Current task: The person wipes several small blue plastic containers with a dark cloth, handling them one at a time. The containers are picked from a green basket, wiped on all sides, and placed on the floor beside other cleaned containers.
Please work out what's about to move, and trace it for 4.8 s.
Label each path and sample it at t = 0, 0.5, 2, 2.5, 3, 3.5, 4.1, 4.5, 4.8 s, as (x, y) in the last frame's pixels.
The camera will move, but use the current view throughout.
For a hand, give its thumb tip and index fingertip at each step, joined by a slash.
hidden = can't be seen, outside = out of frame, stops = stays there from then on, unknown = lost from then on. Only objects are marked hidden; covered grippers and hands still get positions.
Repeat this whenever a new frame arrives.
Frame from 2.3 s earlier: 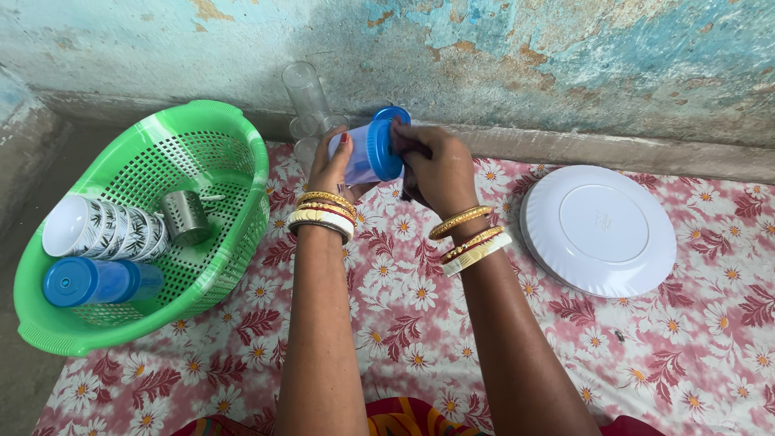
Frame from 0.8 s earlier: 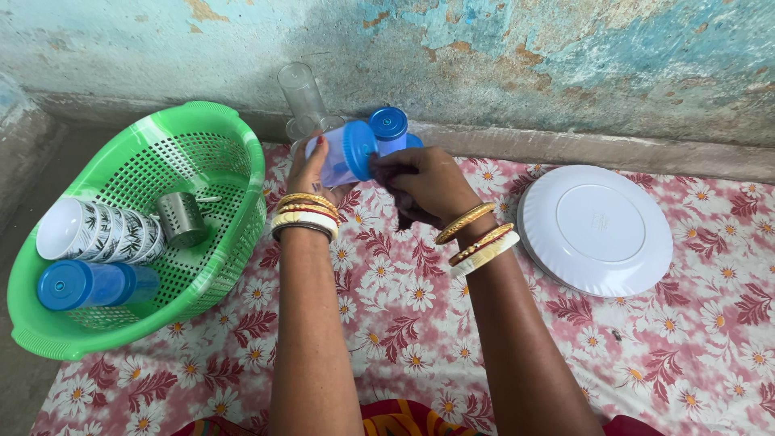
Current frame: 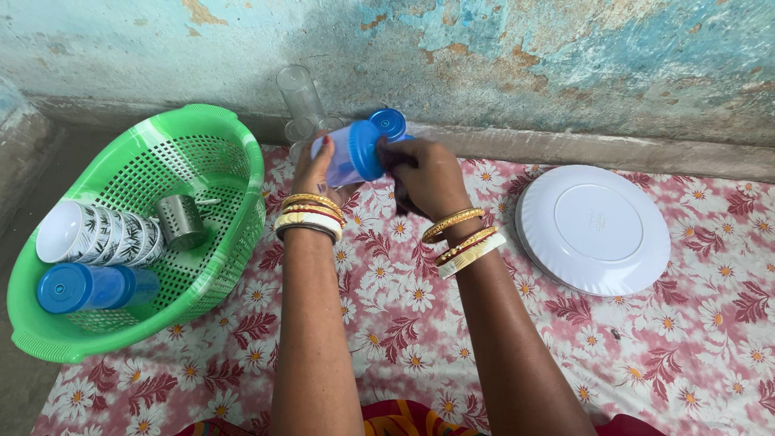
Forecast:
small blue lidded plastic container: (350, 154) (349, 152) (344, 154) (348, 155) (369, 149) (342, 152) (366, 160) (345, 161) (366, 155)
dark maroon cloth: (401, 179) (402, 182) (390, 188) (391, 185) (411, 167) (363, 129) (396, 166) (369, 167) (397, 207)
left hand: (324, 139)/(322, 130) (326, 137)/(324, 127) (323, 139)/(321, 132) (326, 139)/(331, 131) (345, 135)/(352, 145) (317, 136)/(324, 125) (355, 140)/(344, 129) (315, 137)/(334, 137) (328, 136)/(354, 137)
right hand: (390, 167)/(380, 156) (394, 172)/(384, 161) (387, 177)/(371, 156) (385, 169)/(369, 150) (408, 141)/(407, 115) (362, 168)/(346, 136) (397, 153)/(397, 127) (371, 154)/(368, 127) (409, 161)/(397, 146)

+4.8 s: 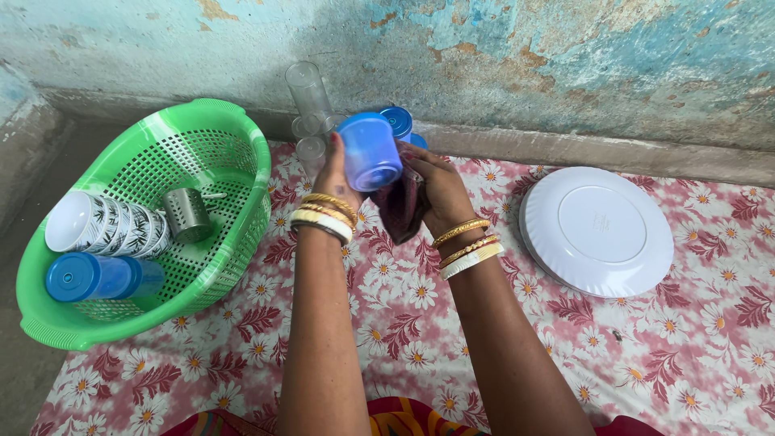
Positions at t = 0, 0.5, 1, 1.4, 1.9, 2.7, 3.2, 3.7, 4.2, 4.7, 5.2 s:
small blue lidded plastic container: (369, 151) (348, 177) (373, 158) (348, 164) (332, 152) (339, 155) (339, 156) (336, 156) (336, 154) (342, 153) (347, 155)
dark maroon cloth: (400, 203) (367, 137) (408, 197) (360, 136) (356, 158) (380, 168) (382, 174) (381, 189) (378, 193) (383, 193) (386, 182)
left hand: (331, 132)/(357, 133) (331, 137)/(354, 144) (338, 134)/(354, 129) (322, 136)/(352, 136) (299, 139)/(346, 139) (310, 141)/(338, 143) (313, 139)/(334, 144) (312, 137)/(331, 141) (310, 133)/(329, 137) (320, 135)/(333, 137) (323, 137)/(337, 137)
right hand: (412, 158)/(400, 142) (363, 171)/(354, 145) (412, 158)/(405, 139) (367, 163)/(361, 135) (363, 180)/(359, 146) (379, 172)/(374, 149) (383, 178)/(379, 158) (379, 185)/(372, 168) (380, 184)/(370, 163) (381, 176)/(372, 156) (388, 170)/(380, 152)

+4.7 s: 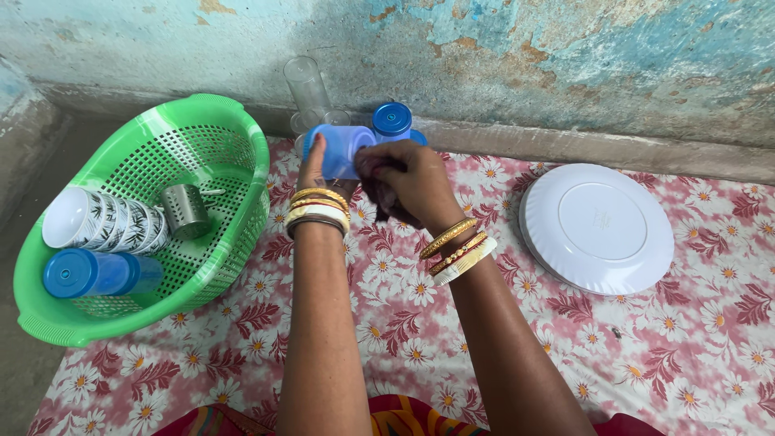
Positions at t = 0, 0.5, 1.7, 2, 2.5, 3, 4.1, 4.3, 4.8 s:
small blue lidded plastic container: (339, 151) (344, 153) (344, 146) (319, 155) (343, 156) (375, 144) (362, 150) (346, 151) (368, 148)
dark maroon cloth: (380, 191) (383, 179) (389, 198) (370, 188) (360, 136) (403, 191) (380, 158) (360, 142) (393, 173)
left hand: (316, 133)/(329, 135) (320, 134)/(333, 135) (312, 130)/(333, 127) (316, 138)/(299, 134) (342, 144)/(341, 142) (355, 133)/(349, 131) (345, 133)/(349, 134) (331, 125)/(355, 131) (351, 134)/(337, 125)
right hand: (377, 174)/(368, 153) (385, 168)/(376, 149) (393, 157)/(386, 142) (380, 157)/(370, 148) (362, 158)/(362, 130) (412, 142)/(406, 131) (382, 150)/(387, 123) (363, 157)/(365, 125) (395, 147)/(402, 120)

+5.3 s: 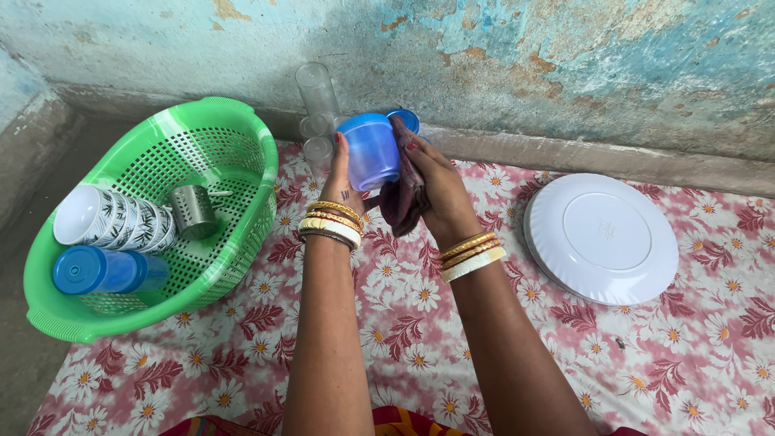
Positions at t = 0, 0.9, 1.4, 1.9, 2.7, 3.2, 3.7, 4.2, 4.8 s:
small blue lidded plastic container: (369, 151) (383, 151) (397, 151) (398, 157) (404, 165) (403, 169) (401, 175) (399, 180) (399, 155)
dark maroon cloth: (403, 188) (409, 197) (413, 210) (413, 210) (430, 206) (438, 180) (437, 178) (434, 183) (412, 211)
left hand: (335, 138)/(366, 137) (416, 178)/(348, 109) (423, 178)/(374, 112) (424, 181)/(383, 115) (416, 206)/(406, 126) (414, 211)/(410, 131) (410, 214)/(406, 137) (410, 220)/(406, 141) (421, 177)/(384, 112)
right hand: (413, 149)/(403, 132) (410, 152)/(412, 132) (430, 149)/(417, 141) (430, 148)/(415, 142) (429, 152)/(424, 137) (430, 157)/(430, 138) (425, 163)/(426, 144) (424, 165)/(422, 148) (436, 150)/(417, 148)

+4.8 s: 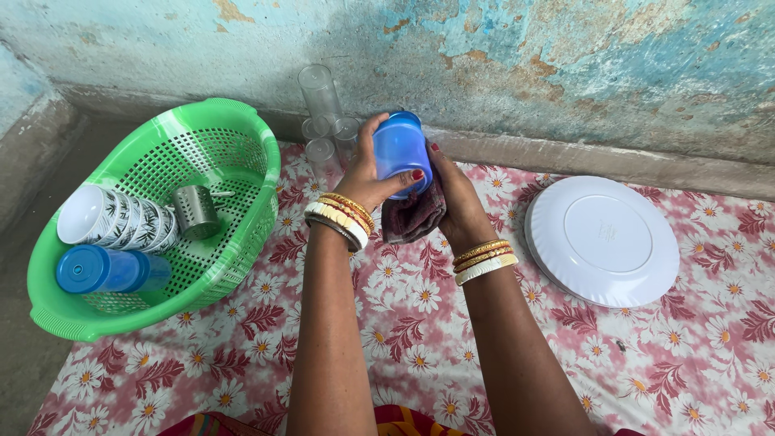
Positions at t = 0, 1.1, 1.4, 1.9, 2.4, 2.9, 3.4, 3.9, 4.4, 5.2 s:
small blue lidded plastic container: (401, 157) (361, 152) (352, 159) (349, 152) (335, 150) (359, 161) (386, 162) (393, 180) (352, 167) (352, 165)
dark maroon cloth: (414, 213) (399, 198) (404, 197) (383, 187) (384, 219) (366, 165) (414, 204) (424, 155) (371, 143) (383, 154)
left hand: (422, 179)/(386, 114) (330, 145)/(358, 143) (320, 150)/(342, 148) (320, 148)/(345, 150) (315, 144)/(323, 146) (350, 150)/(365, 147) (351, 147)/(382, 156) (391, 178)/(381, 154) (318, 142)/(344, 145) (311, 151)/(346, 149)
right hand: (438, 152)/(419, 150) (411, 159)/(395, 146) (414, 160)/(401, 153) (379, 176)/(367, 152) (372, 185)/(362, 165) (376, 176)/(375, 152) (425, 161)/(417, 155) (430, 143)/(440, 134) (391, 174)/(373, 139) (401, 172)/(381, 149)

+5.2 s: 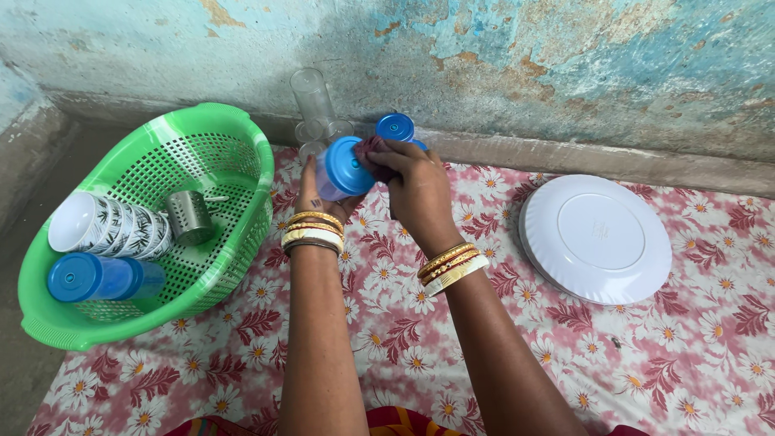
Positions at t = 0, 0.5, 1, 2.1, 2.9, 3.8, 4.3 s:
small blue lidded plastic container: (344, 170) (349, 171) (349, 175) (350, 177) (353, 175) (360, 182) (359, 182)
dark maroon cloth: (374, 159) (377, 160) (369, 159) (374, 159) (387, 191) (393, 189) (397, 190)
left hand: (303, 156)/(338, 154) (308, 156)/(340, 154) (308, 162)/(341, 159) (313, 162)/(345, 161) (315, 158)/(341, 156) (332, 156)/(338, 153) (328, 158)/(336, 155)
right hand: (392, 176)/(372, 153) (388, 175)/(367, 157) (381, 181)/(352, 158) (381, 184)/(351, 161) (363, 186)/(387, 183) (378, 188)/(395, 189) (374, 188)/(392, 190)

